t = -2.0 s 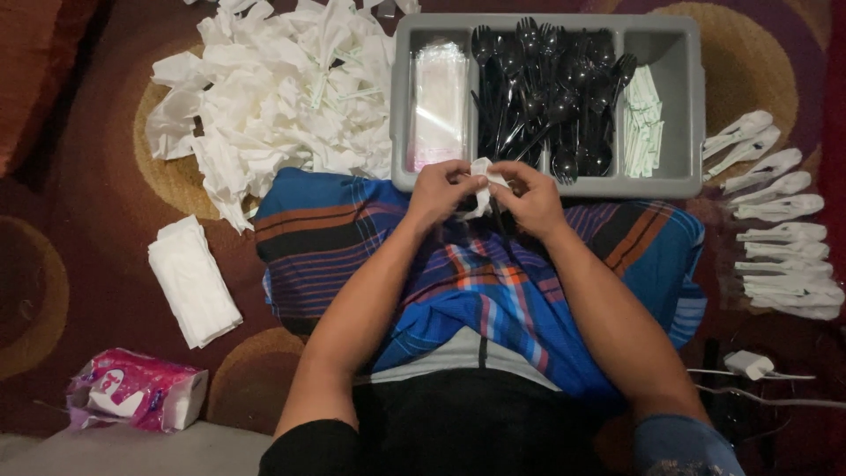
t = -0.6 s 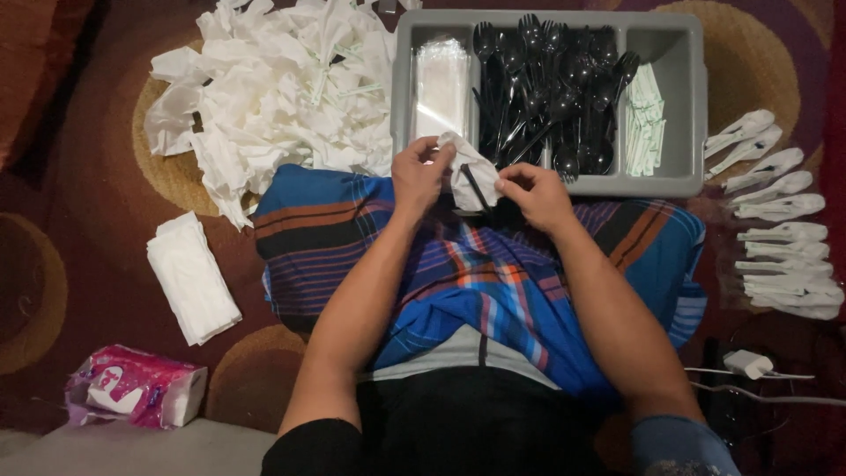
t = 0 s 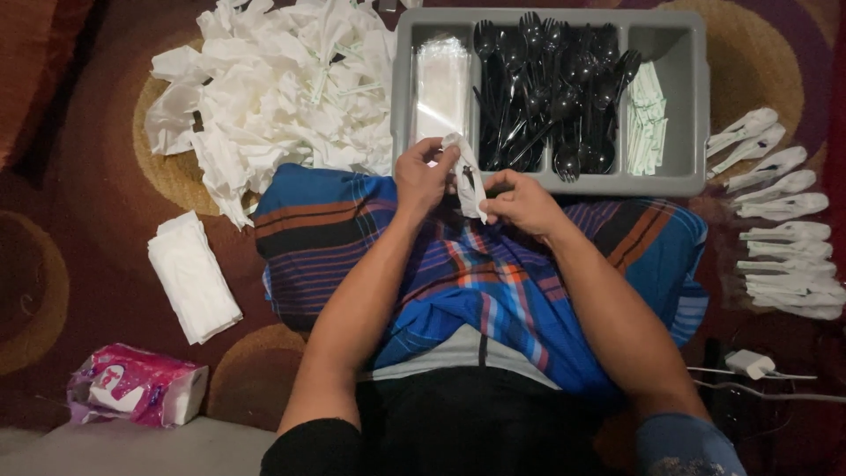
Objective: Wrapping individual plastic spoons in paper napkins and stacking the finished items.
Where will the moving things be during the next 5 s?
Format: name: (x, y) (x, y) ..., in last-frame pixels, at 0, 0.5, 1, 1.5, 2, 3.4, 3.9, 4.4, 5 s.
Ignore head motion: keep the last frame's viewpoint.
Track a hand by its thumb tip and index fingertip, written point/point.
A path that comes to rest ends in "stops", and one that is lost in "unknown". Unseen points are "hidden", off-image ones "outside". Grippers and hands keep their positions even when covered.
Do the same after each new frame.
black plastic spoon in white napkin: (468, 177) (471, 186) (499, 159) (512, 147) (516, 146) (515, 146) (510, 149) (513, 147) (515, 143)
left hand: (454, 149)/(450, 144) (463, 156)/(460, 152) (484, 180)/(481, 167) (489, 179)/(480, 168) (489, 185)/(491, 181) (497, 195)/(490, 184) (494, 197)/(484, 187) (491, 197)/(487, 192) (490, 194)/(480, 192)
right hand: (483, 207)/(485, 188) (479, 219)/(471, 169) (495, 198)/(506, 138) (499, 178)/(527, 126) (501, 180)/(526, 127) (507, 183)/(525, 134) (504, 183)/(516, 138) (501, 182)/(522, 132) (499, 179)/(526, 132)

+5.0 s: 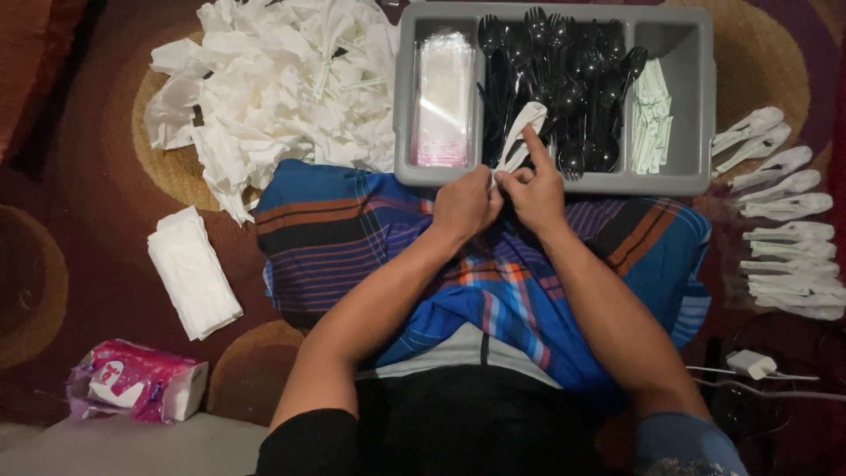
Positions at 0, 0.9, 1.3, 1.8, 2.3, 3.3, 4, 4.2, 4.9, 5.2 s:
black plastic spoon in white napkin: (518, 139) (525, 135) (527, 137) (549, 132) (542, 134) (525, 142) (499, 158) (508, 152) (469, 205) (474, 194)
clear plastic sleeve: hidden hidden hidden hidden (437, 103) (489, 158) (470, 176) (473, 167) (424, 150) (430, 150)
left hand: (493, 190)/(482, 188) (499, 190)/(495, 186) (502, 195)/(495, 190) (435, 149)/(433, 134) (429, 131)/(434, 139) (486, 194)/(486, 176) (477, 174)/(468, 164) (483, 180)/(478, 174) (439, 142)/(434, 147) (438, 143)/(434, 144)
right hand: (502, 176)/(529, 128) (504, 174)/(536, 124) (506, 173)/(538, 123) (525, 167)/(565, 119) (519, 171)/(554, 123) (515, 179)/(537, 123) (493, 198)/(510, 140) (498, 189)/(517, 133) (486, 238)/(472, 191) (489, 225)/(471, 180)

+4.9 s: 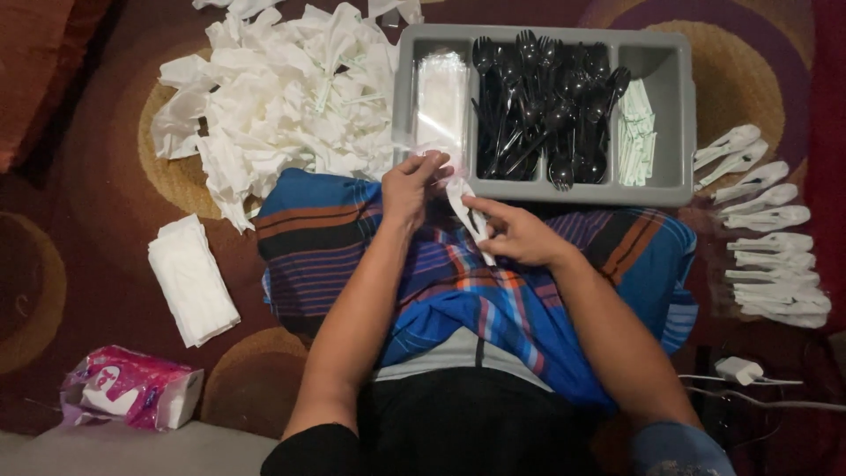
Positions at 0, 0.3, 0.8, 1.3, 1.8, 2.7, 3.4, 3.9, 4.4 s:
clear plastic sleeve: (426, 163) (431, 163) (434, 157) (437, 158) (439, 156) (434, 162) (432, 162) (439, 164) (448, 173)
left hand: (441, 156)/(436, 160) (440, 156)/(435, 158) (452, 165)/(442, 162) (460, 173)/(449, 167) (457, 174)/(448, 169) (451, 167)/(438, 163) (448, 167)/(437, 160) (461, 172)/(450, 161) (469, 191)/(459, 174)
right hand: (485, 247)/(472, 203) (488, 235)/(471, 192) (485, 235)/(468, 193) (486, 229)/(474, 187) (487, 232)/(471, 189) (492, 232)/(470, 193) (485, 239)/(465, 198) (486, 237)/(472, 192) (494, 237)/(479, 195)

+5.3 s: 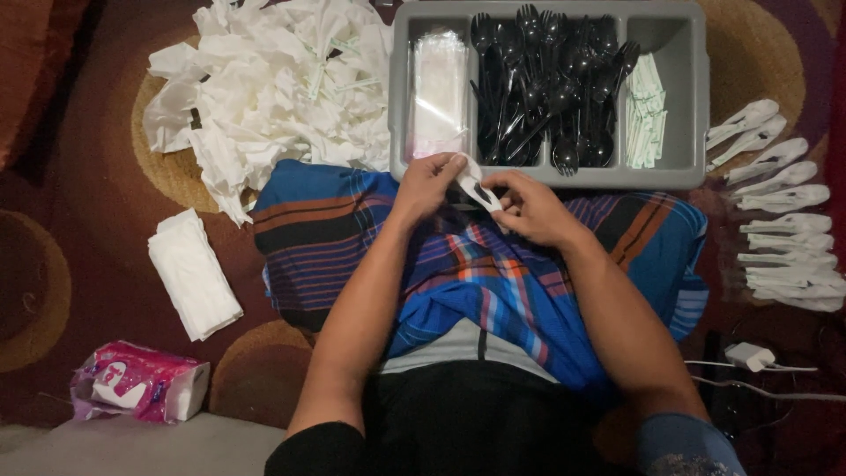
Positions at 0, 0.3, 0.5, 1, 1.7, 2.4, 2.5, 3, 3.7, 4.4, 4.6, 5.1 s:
black plastic spoon in white napkin: (478, 189) (483, 180) (481, 175) (479, 167) (476, 170) (464, 158) (465, 158) (464, 159) (460, 159) (469, 154) stops
clear plastic sleeve: (455, 159) (462, 153) (464, 153) (468, 149) (468, 154) (449, 140) (450, 140) (449, 142) (444, 142) (446, 135) stops
paper-wrapped toothpick: hidden hidden hidden hidden hidden hidden hidden hidden (683, 93) (508, 178) (502, 181) (501, 178)
left hand: (461, 158)/(463, 157) (475, 167)/(474, 176) (479, 176)/(475, 182) (487, 177)/(474, 190) (488, 186)/(476, 191) (472, 162)/(460, 174) (473, 160)/(459, 173) (472, 162)/(460, 173) (468, 162)/(458, 173) (468, 147)/(459, 158) (465, 148)/(457, 153) (473, 155)/(466, 159)
right hand: (497, 215)/(488, 184) (496, 208)/(502, 178) (494, 206)/(510, 176) (491, 202)/(504, 166) (491, 205)/(504, 159) (688, 119)/(684, 113) (659, 132)/(663, 124) (644, 135)/(664, 112) (683, 96)/(689, 90) (520, 197)/(523, 187) (514, 196)/(516, 188) (516, 193)/(516, 185)

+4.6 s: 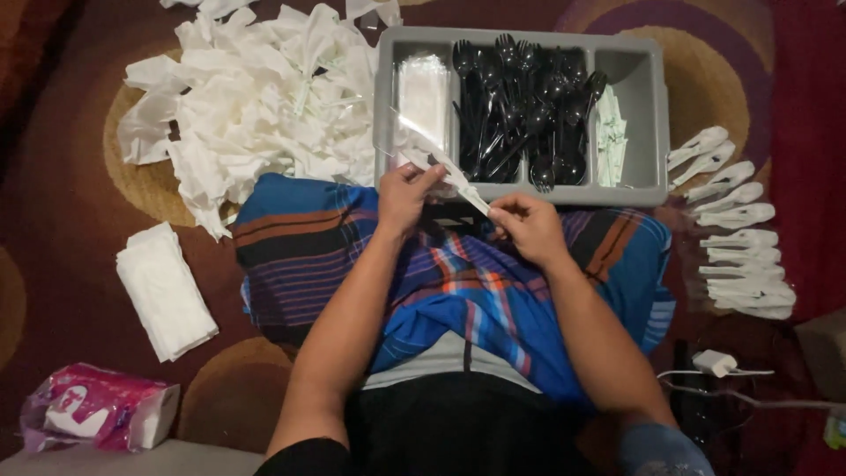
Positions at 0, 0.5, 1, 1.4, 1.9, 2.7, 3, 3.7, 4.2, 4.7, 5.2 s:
paper-wrapped toothpick: (477, 200) (476, 196) (476, 195) (476, 195) (478, 194) (475, 193) (472, 193) (468, 191) (464, 188) stops
left hand: (442, 168)/(434, 173) (449, 175)/(443, 179) (449, 175)/(444, 179) (451, 179)/(445, 184) (449, 178)/(444, 184) (458, 183)/(452, 185) (459, 185)/(452, 187) (453, 178)/(449, 185) (466, 188)/(455, 192) stops
right hand: (489, 214)/(490, 206) (490, 211)/(490, 204) (490, 210)/(491, 203) (492, 211)/(494, 202) (494, 208)/(496, 199) (491, 210)/(499, 203) (483, 207)/(494, 208) (490, 208)/(494, 195) (482, 204)/(485, 197) (475, 200)/(486, 190) (476, 213)/(483, 190)

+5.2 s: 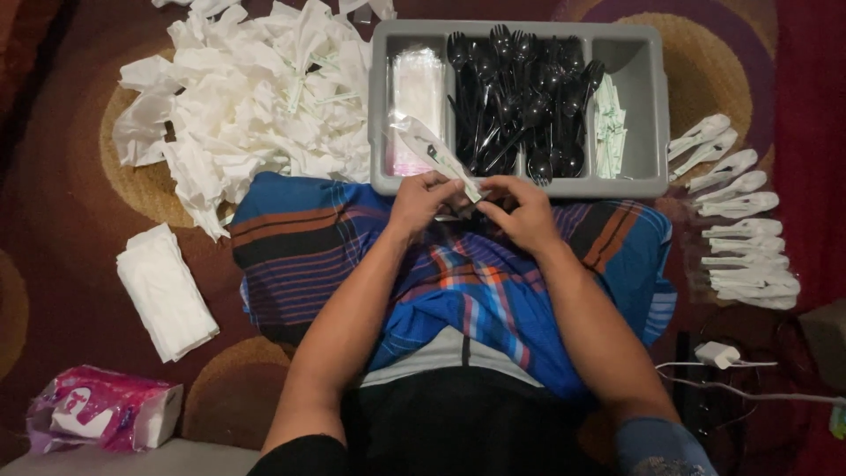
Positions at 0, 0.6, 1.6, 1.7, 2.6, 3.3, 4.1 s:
black plastic spoon in white napkin: (436, 156) (439, 154) (446, 179) (448, 176) (503, 162) (505, 161) (703, 155)
clear plastic sleeve: (434, 155) (437, 155) (454, 186) (456, 186) (499, 173) (501, 169) (685, 161)
paper-wrapped toothpick: (460, 178) (461, 179) hidden hidden (491, 196) (489, 194) hidden
left hand: (467, 185)/(459, 187) (472, 190)/(466, 192) (466, 181)/(461, 198) (466, 182)/(460, 197) (482, 216)/(482, 215) (480, 214)/(478, 212) (494, 255)/(484, 258)
right hand: (475, 207)/(481, 183) (475, 205)/(482, 185) (477, 206)/(483, 187) (478, 206)/(483, 189) (497, 188)/(503, 176) (491, 190)/(500, 180) (658, 174)/(677, 168)

